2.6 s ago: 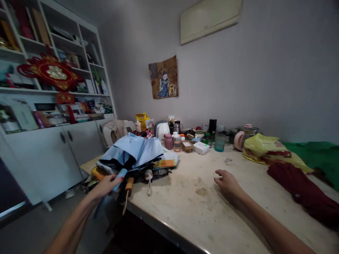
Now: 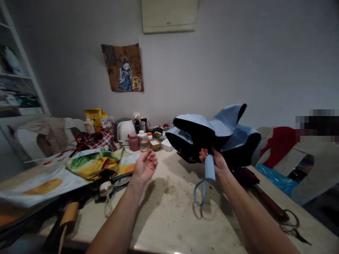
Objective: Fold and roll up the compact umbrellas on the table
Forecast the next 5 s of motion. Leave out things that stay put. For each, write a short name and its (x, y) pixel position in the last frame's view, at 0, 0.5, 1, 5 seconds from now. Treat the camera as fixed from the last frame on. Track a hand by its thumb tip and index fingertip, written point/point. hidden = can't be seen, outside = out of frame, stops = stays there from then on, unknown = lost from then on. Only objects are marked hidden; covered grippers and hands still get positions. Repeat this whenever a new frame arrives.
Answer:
light blue compact umbrella: (215, 139) (175, 144) (196, 143) (193, 111)
left hand: (150, 152)/(151, 151) (158, 156)/(152, 159) (162, 155)/(161, 157) (187, 126)/(183, 122)
right hand: (206, 144)/(207, 150) (182, 169)/(183, 168) (192, 153)/(190, 151) (182, 150)/(183, 149)

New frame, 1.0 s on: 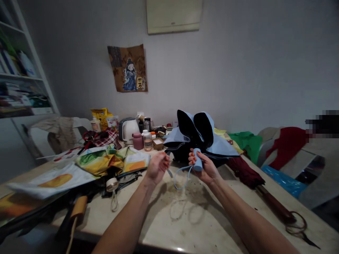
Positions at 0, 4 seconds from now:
light blue compact umbrella: (199, 143) (197, 110)
left hand: (166, 153)/(164, 155) (191, 125)/(187, 121)
right hand: (195, 152)/(194, 150) (186, 148)/(187, 147)

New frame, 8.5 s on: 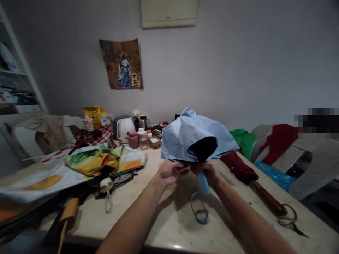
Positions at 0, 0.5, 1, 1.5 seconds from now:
light blue compact umbrella: (195, 141) (188, 145) (200, 141) (214, 136)
left hand: (186, 167)/(183, 162) (190, 168)/(186, 170) unknown
right hand: (197, 166)/(195, 163) (186, 172)/(189, 169) unknown

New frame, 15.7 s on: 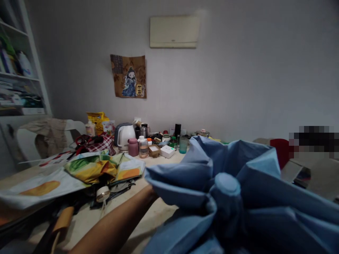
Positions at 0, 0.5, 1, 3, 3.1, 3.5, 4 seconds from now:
light blue compact umbrella: hidden (250, 174) (230, 154) (216, 155) stops

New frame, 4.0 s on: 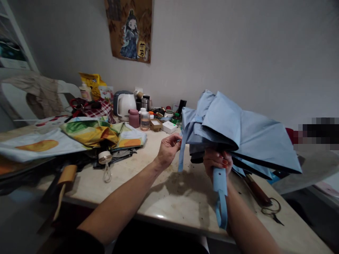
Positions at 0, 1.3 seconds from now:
left hand: (187, 142)/(182, 143) (186, 140)/(177, 126)
right hand: (225, 153)/(222, 155) (213, 157)/(213, 160)

